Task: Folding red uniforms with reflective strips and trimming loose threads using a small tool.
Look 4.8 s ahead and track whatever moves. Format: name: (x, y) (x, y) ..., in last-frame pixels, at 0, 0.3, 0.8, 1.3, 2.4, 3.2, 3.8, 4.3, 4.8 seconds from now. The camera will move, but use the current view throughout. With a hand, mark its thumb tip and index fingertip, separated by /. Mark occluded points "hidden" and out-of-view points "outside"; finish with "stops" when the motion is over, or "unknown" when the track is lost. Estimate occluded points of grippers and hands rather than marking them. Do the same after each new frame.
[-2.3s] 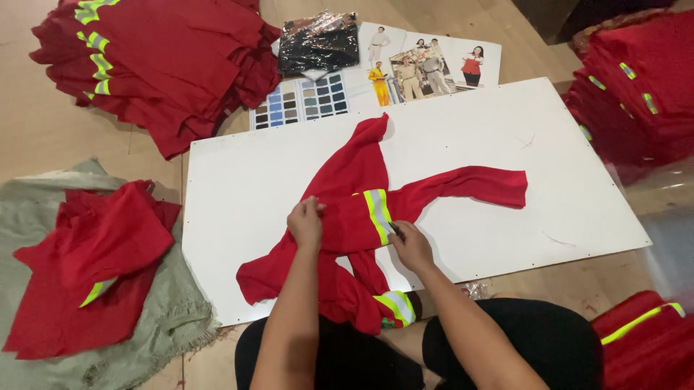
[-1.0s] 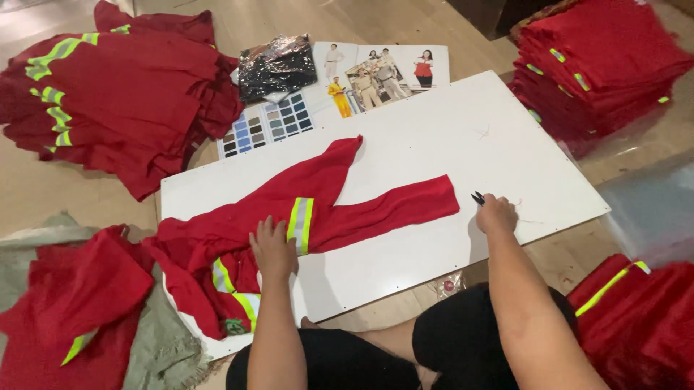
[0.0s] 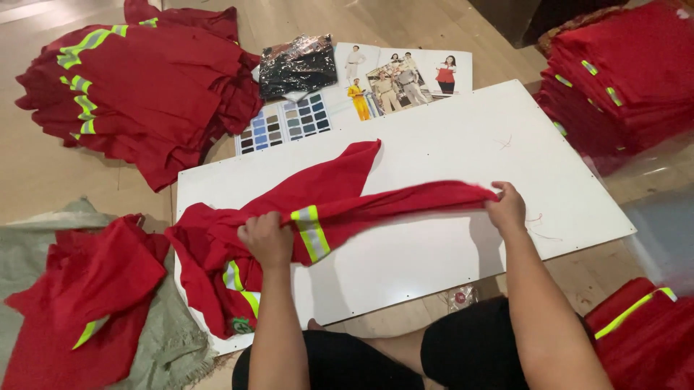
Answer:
red uniform with reflective strips: (280, 217) (281, 232) (285, 222) (271, 233) (256, 248) (250, 268) stops
small thread snips: (500, 195) (497, 209) (512, 218) (512, 218) (468, 216) (380, 264) (389, 260) (401, 256) (382, 273)
left hand: (278, 227)/(281, 223) (281, 266)/(289, 260) (245, 245)/(243, 235) (333, 260)/(324, 220) (377, 270)/(374, 262) (357, 273)/(352, 261) (346, 263)/(327, 245) (350, 266)/(328, 244) (370, 280)/(353, 244)
right hand: (488, 203)/(492, 188) (503, 218)/(493, 206) (455, 232)/(448, 211) (439, 244)/(435, 237) (478, 219)/(477, 217) (368, 272)/(374, 268) (376, 262)/(378, 260) (385, 254)/(386, 257) (372, 272)/(372, 273)

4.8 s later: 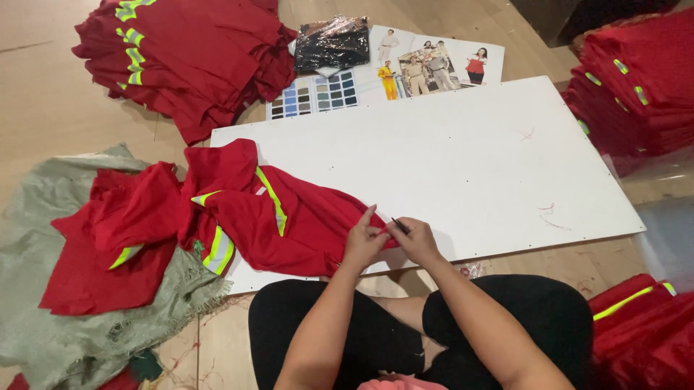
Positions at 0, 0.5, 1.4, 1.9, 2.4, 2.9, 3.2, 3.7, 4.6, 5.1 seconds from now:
small thread snips: (401, 226) (399, 230) (393, 232) (422, 209) (447, 191) (394, 222) (391, 221) (398, 219) (413, 213) (407, 216)
left hand: (387, 239)/(375, 206) (383, 237)/(371, 207) (378, 233)/(379, 213) (373, 229)/(368, 208) (374, 226)/(363, 204) (374, 224)/(358, 199) (376, 224)/(359, 198) (376, 225)/(361, 200) (365, 227)/(358, 207) (390, 233)/(388, 232)
right hand: (391, 229)/(390, 231) (390, 230)/(389, 230) (396, 237)/(397, 236) (411, 209)/(407, 216) (448, 198)/(441, 188) (393, 227)/(390, 219) (391, 227)/(392, 222) (392, 221)/(392, 220) (403, 228)/(401, 214) (398, 227)/(394, 226)

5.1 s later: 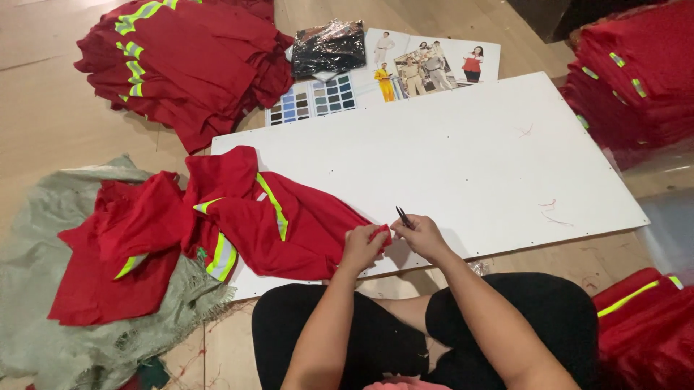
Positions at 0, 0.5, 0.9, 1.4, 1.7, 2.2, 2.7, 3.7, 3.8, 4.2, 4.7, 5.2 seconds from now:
small thread snips: (406, 219) (403, 222) (399, 216) (385, 223) (385, 225) (385, 225) (385, 225) (387, 222) (385, 225) (384, 226) (383, 225) (389, 220)
left hand: (389, 236)/(388, 235) (386, 235)/(388, 235) (375, 225)/(381, 224) (364, 219)/(371, 217) (371, 221)/(377, 220) stops
right hand: (397, 229)/(394, 229) (394, 229)/(394, 233) (395, 225)/(396, 222) (393, 227)/(394, 245) (392, 227)/(393, 247) (391, 225)/(394, 247) (391, 227)/(395, 248) (393, 223)/(394, 246) (391, 224)/(393, 247) (391, 228)/(395, 248) (390, 226)/(395, 248) (396, 219)/(397, 243)

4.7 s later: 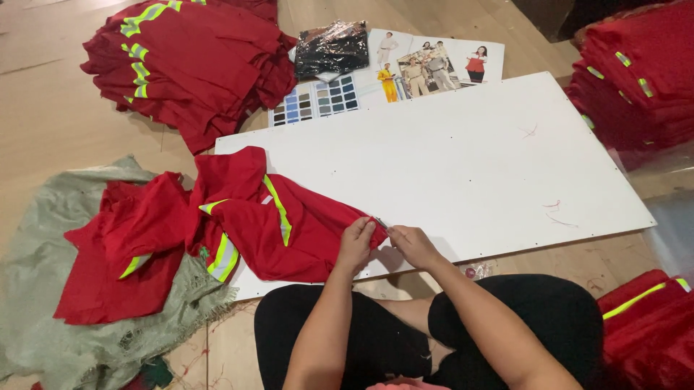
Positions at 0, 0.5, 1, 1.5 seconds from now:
red uniform with reflective strips: (284, 222) (284, 222) (287, 221) (337, 227)
small thread snips: (384, 225) (389, 220) (406, 215) (443, 203)
left hand: (374, 224)/(380, 224) (374, 225)/(379, 225) (380, 228)/(373, 217) (350, 233)/(351, 216)
right hand: (391, 227)/(396, 249) (396, 220)/(398, 243) (398, 234)/(399, 231) (435, 208)/(427, 210)

